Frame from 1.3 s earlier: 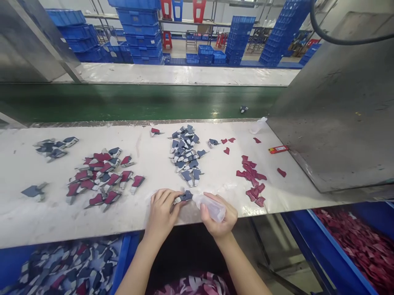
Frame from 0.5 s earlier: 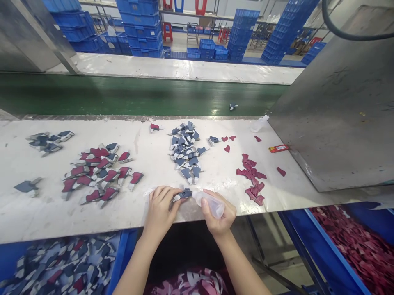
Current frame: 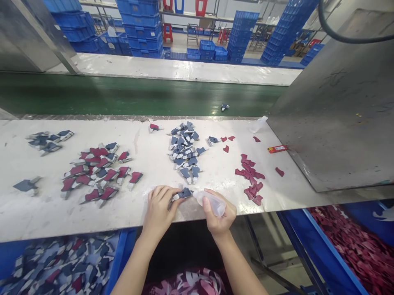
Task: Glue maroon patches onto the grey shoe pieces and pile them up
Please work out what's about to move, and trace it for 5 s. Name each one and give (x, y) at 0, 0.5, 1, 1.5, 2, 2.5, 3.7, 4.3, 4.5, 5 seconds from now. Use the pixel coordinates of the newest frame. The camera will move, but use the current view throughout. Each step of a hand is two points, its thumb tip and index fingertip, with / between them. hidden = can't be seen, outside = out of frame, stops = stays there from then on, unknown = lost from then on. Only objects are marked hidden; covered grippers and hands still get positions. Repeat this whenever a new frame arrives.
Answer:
translucent glue bottle: (212, 203) (217, 206) (207, 205) (204, 203) (211, 205) (220, 204) (211, 176) stops
grey shoe piece: (183, 194) (183, 194) (184, 194) (183, 194) (184, 194) (184, 194) (183, 194) (183, 194) (183, 194) (191, 199)
maroon patch: hidden hidden hidden hidden hidden hidden (242, 169) (245, 175) (233, 190) (201, 204)
grey shoe piece: (225, 107) (225, 107) (225, 107) (225, 107) (225, 107) (225, 107) (175, 99) hidden hidden hidden
left hand: (181, 197)/(181, 193) (182, 198)/(182, 193) (181, 198)/(182, 193) (181, 198)/(182, 193) (182, 198)/(183, 193) (182, 198)/(182, 194) (169, 107)/(167, 105) (183, 149)/(181, 134) (186, 198)/(179, 182) (188, 206)/(188, 198)
right hand: (205, 198)/(204, 192) (210, 201)/(208, 196) (200, 200)/(199, 194) (198, 200)/(196, 193) (205, 200)/(202, 197) (215, 198)/(212, 195) (240, 171)/(243, 166) (246, 176)/(241, 176) (237, 190)/(232, 180) (204, 203)/(202, 201)

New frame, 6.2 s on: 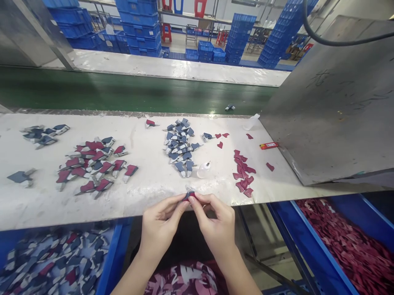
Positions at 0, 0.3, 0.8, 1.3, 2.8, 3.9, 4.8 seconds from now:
grey shoe piece: (189, 196) (192, 196) (197, 197) (198, 200) (194, 203) (185, 200) (177, 203)
maroon patch: (190, 198) (195, 199) hidden hidden hidden (186, 199) (177, 202)
left hand: (187, 205)/(187, 197) (189, 205)/(189, 197) (192, 209)/(194, 199) (194, 213)/(194, 203) (188, 215)/(190, 204) (182, 205)/(184, 195) (179, 210)/(179, 200)
right hand: (193, 200)/(192, 201) (200, 195)/(195, 189) (202, 196)/(193, 194) (202, 205)/(192, 193) (192, 204)/(187, 199) (198, 188)/(180, 194) (183, 199)/(174, 196)

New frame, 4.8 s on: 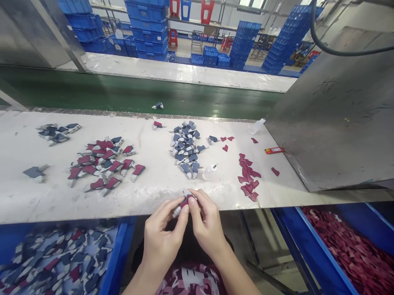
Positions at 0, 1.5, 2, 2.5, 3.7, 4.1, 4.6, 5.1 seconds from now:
translucent glue bottle: (211, 172) (211, 172) (217, 181) (225, 191) (205, 191) (205, 190) (208, 192) (210, 196)
grey shoe piece: (158, 106) (158, 106) (118, 86) (164, 164) (180, 185) stops
left hand: (187, 210)/(186, 200) (117, 102)/(112, 95) (130, 97)/(126, 94) (157, 168)/(164, 156) (174, 189)/(175, 186) stops

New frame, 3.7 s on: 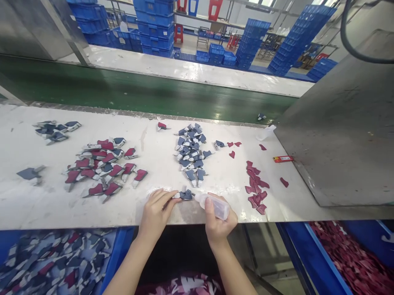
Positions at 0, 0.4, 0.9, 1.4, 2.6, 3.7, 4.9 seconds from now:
translucent glue bottle: (214, 206) (213, 205) (217, 207) (219, 211) (212, 208) (215, 177) (213, 177)
left hand: (178, 198)/(179, 194) (178, 199)/(179, 195) (178, 199)/(179, 195) (179, 199)/(180, 195) (178, 198)/(180, 194) (185, 127)/(182, 126) (196, 133)/(194, 133)
right hand: (207, 201)/(207, 197) (206, 199)/(206, 195) (208, 199)/(208, 196) (211, 203)/(209, 202) (207, 202)/(204, 202) (206, 180)/(214, 170) (262, 181)/(261, 178)

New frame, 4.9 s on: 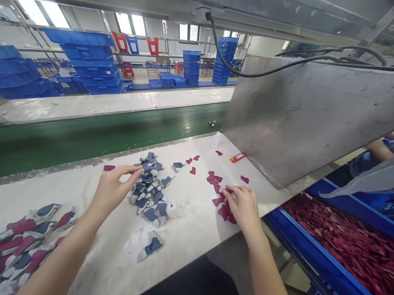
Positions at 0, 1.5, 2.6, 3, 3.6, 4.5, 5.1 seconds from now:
grey shoe piece: (151, 247) (166, 265) (177, 261) (171, 262) (166, 265) (166, 269) (163, 265)
maroon patch: (223, 195) (160, 289) (177, 277) (173, 276) (166, 273) (164, 275) (162, 272)
left hand: (141, 170)/(141, 169) (160, 287)/(160, 275) (167, 288)/(171, 270) (164, 283)/(164, 268) (155, 284)/(159, 275) (157, 287)/(165, 267) (158, 281)/(161, 265)
right hand: (225, 190)/(225, 186) (168, 273)/(172, 283) (181, 262)/(170, 259) (173, 277)/(161, 259) (161, 283)/(156, 262) (178, 255)/(164, 261) (165, 271)/(160, 258)

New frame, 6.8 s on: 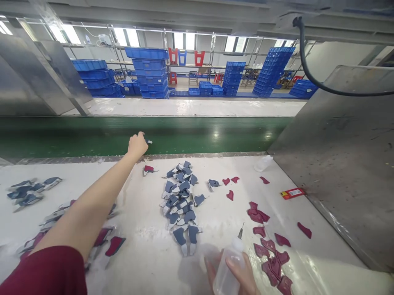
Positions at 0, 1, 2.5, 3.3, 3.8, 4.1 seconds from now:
grey shoe piece: (147, 140) (186, 279) stops
left hand: (149, 141)/(146, 137) (183, 286)/(181, 275) (183, 286)/(182, 281) (180, 286)/(183, 281) (185, 287)/(182, 279) (184, 288)/(182, 280)

